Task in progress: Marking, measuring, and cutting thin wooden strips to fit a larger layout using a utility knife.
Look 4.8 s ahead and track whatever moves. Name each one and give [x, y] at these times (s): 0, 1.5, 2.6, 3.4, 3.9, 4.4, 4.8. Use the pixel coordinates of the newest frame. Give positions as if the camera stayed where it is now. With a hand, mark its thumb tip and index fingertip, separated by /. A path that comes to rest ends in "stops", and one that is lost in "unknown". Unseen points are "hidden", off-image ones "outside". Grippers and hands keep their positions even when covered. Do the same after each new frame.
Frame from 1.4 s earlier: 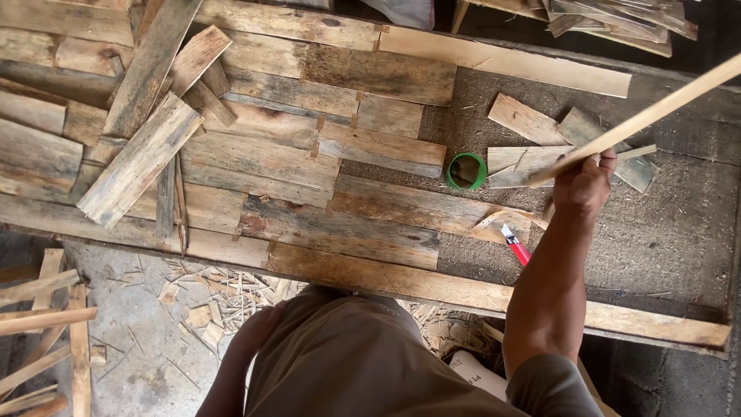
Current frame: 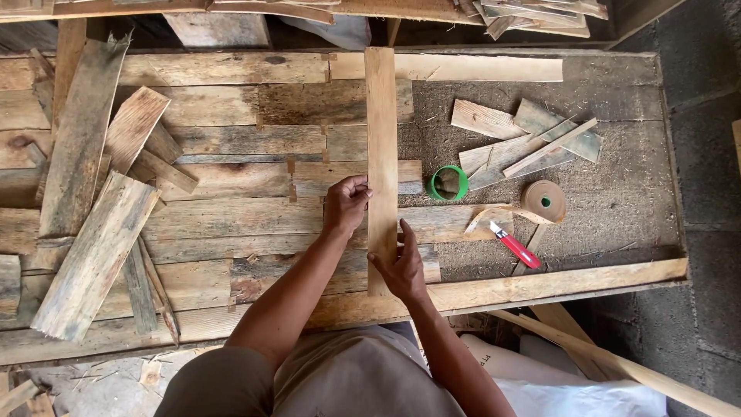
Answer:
long pale wooden straightedge strip: [381, 171] [390, 172] stops
left hand: [371, 191]/[368, 177] [379, 168]/[369, 155] [379, 134]/[381, 105] [385, 141]/[380, 111] stops
right hand: [370, 255]/[403, 220] [390, 261]/[420, 228] [385, 246]/[415, 220] stops

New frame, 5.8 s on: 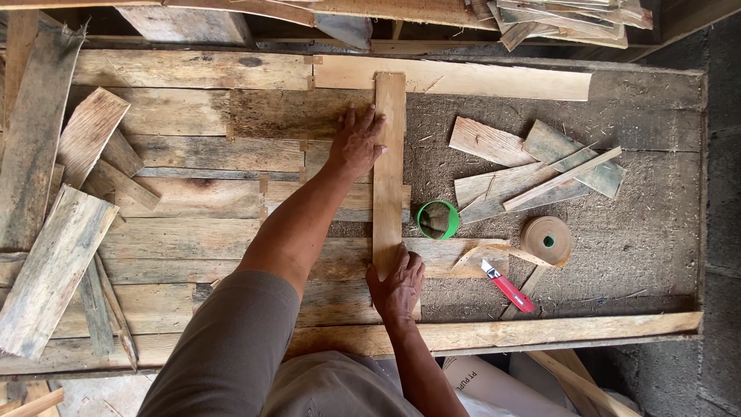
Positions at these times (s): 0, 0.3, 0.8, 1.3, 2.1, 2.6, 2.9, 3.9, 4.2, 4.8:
green plastic cup: [438, 220] [438, 220] [438, 220] [442, 211] [525, 106] [530, 110] stops
red utility knife: [507, 287] [507, 287] [507, 287] [507, 287] [507, 287] [507, 287] [507, 287] [499, 268] [426, 183] [407, 103]
left hand: [387, 151]/[384, 114] [389, 150]/[384, 111] [383, 126]/[384, 117] [384, 126]/[387, 106] [383, 129]/[383, 109] [383, 134]/[387, 108] [391, 146]/[394, 109] [394, 127]/[389, 123] [397, 123]/[398, 105] [392, 126]/[390, 121]
right hand: [371, 268]/[405, 245] [370, 269]/[405, 245] [404, 243]/[452, 227] [420, 214]/[471, 192] [506, 114]/[566, 79] [508, 134]/[560, 112] [462, 246]/[471, 237] [495, 279]/[496, 268] [428, 202]/[427, 178] [419, 128]/[417, 102]

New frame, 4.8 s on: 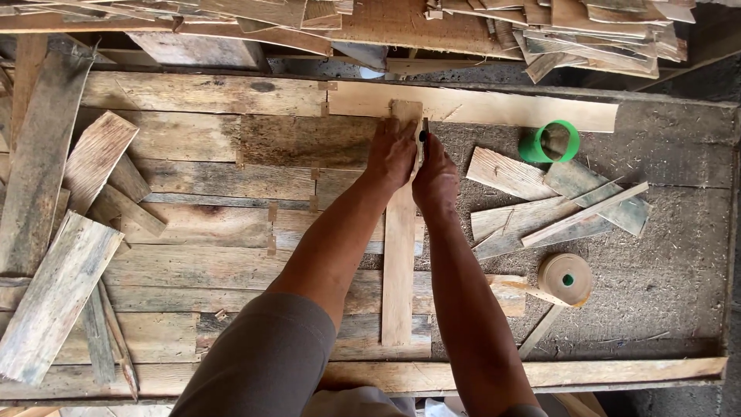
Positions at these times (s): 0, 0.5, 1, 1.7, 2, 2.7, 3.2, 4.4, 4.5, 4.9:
red utility knife: [425, 139] [419, 137] [419, 147] [414, 178] [414, 188] [414, 202] [421, 144] [409, 142] [408, 147] [409, 169]
left hand: [406, 154]/[404, 148] [403, 157]/[409, 128] [406, 156]/[412, 140] [407, 158]/[403, 155] [406, 160]/[401, 159] [408, 157]/[405, 161] [404, 166]/[408, 152] [410, 158]/[410, 157] [410, 157]/[413, 153] [408, 167]/[413, 165]
right hand: [434, 158]/[433, 131] [429, 158]/[427, 135] [433, 160]/[424, 145] [429, 194]/[424, 175] [429, 209]/[421, 187] [432, 222]/[426, 199] [438, 154]/[434, 139] [435, 161]/[425, 141] [434, 166]/[423, 144] [434, 186]/[424, 168]

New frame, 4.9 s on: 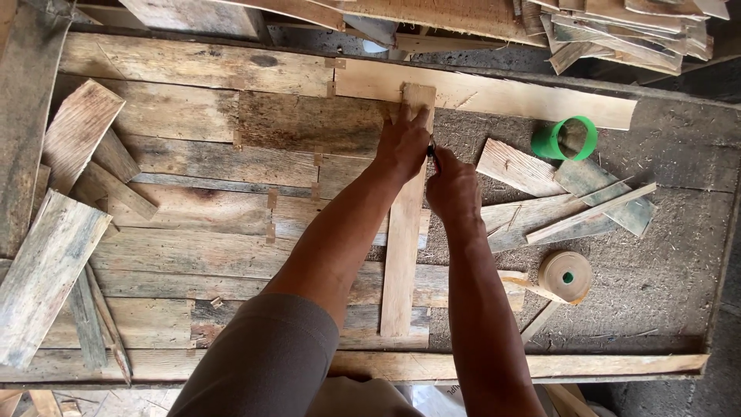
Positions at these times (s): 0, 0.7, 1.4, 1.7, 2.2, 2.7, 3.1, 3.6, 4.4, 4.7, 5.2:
red utility knife: [432, 153] [427, 186] [437, 130] [435, 128] [432, 141] [431, 164] [427, 183] [435, 182] [433, 132] [431, 127] [428, 155]
right hand: [443, 168]/[432, 148] [435, 205]/[430, 186] [446, 147]/[447, 128] [441, 148]/[441, 128] [444, 160]/[432, 138] [442, 184]/[432, 158] [439, 211]/[432, 184] [441, 199]/[435, 183] [439, 153]/[441, 126] [440, 146]/[435, 124] [437, 173]/[431, 153]

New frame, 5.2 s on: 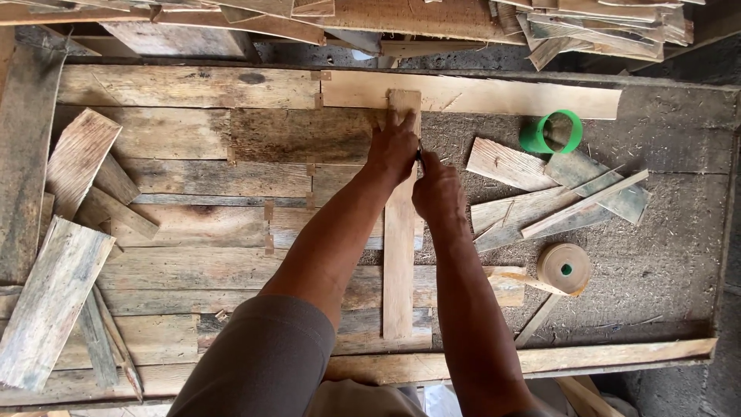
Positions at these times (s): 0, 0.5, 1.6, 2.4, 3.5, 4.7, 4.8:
long pale wooden straightedge strip: [399, 214] [400, 217] [400, 213] [399, 212] [395, 213] [449, 231] [450, 230]
red utility knife: [419, 156] [418, 194] [421, 131] [418, 160] [427, 229] [477, 246] [477, 246]
left hand: [407, 158]/[408, 149] [412, 175]/[405, 156] [399, 156]/[402, 150] [403, 157]/[407, 147] [403, 157]/[401, 123] [371, 185]/[350, 138] [372, 184]/[350, 137]
right hand: [429, 173]/[421, 154] [430, 216]/[422, 192] [428, 148]/[428, 127] [430, 183]/[418, 158] [376, 255]/[423, 225] [426, 262]/[469, 240] [425, 262]/[467, 240]

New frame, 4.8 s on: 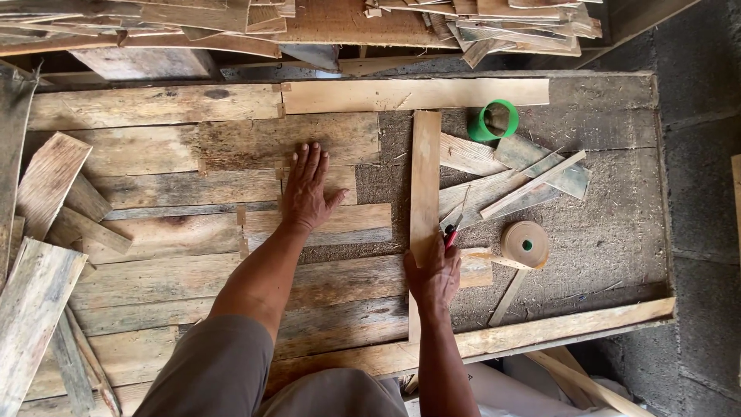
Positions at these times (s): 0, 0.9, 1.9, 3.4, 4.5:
red utility knife: [452, 235] [468, 242] [378, 140] stops
left hand: [348, 189]/[323, 148] [353, 156]/[335, 148] [363, 160]/[369, 130] [374, 164]/[370, 131] [374, 165]/[370, 132]
right hand: [406, 256]/[442, 231] [455, 256]/[456, 247] [386, 168]/[384, 135] [394, 168]/[382, 135] [389, 171]/[389, 136]

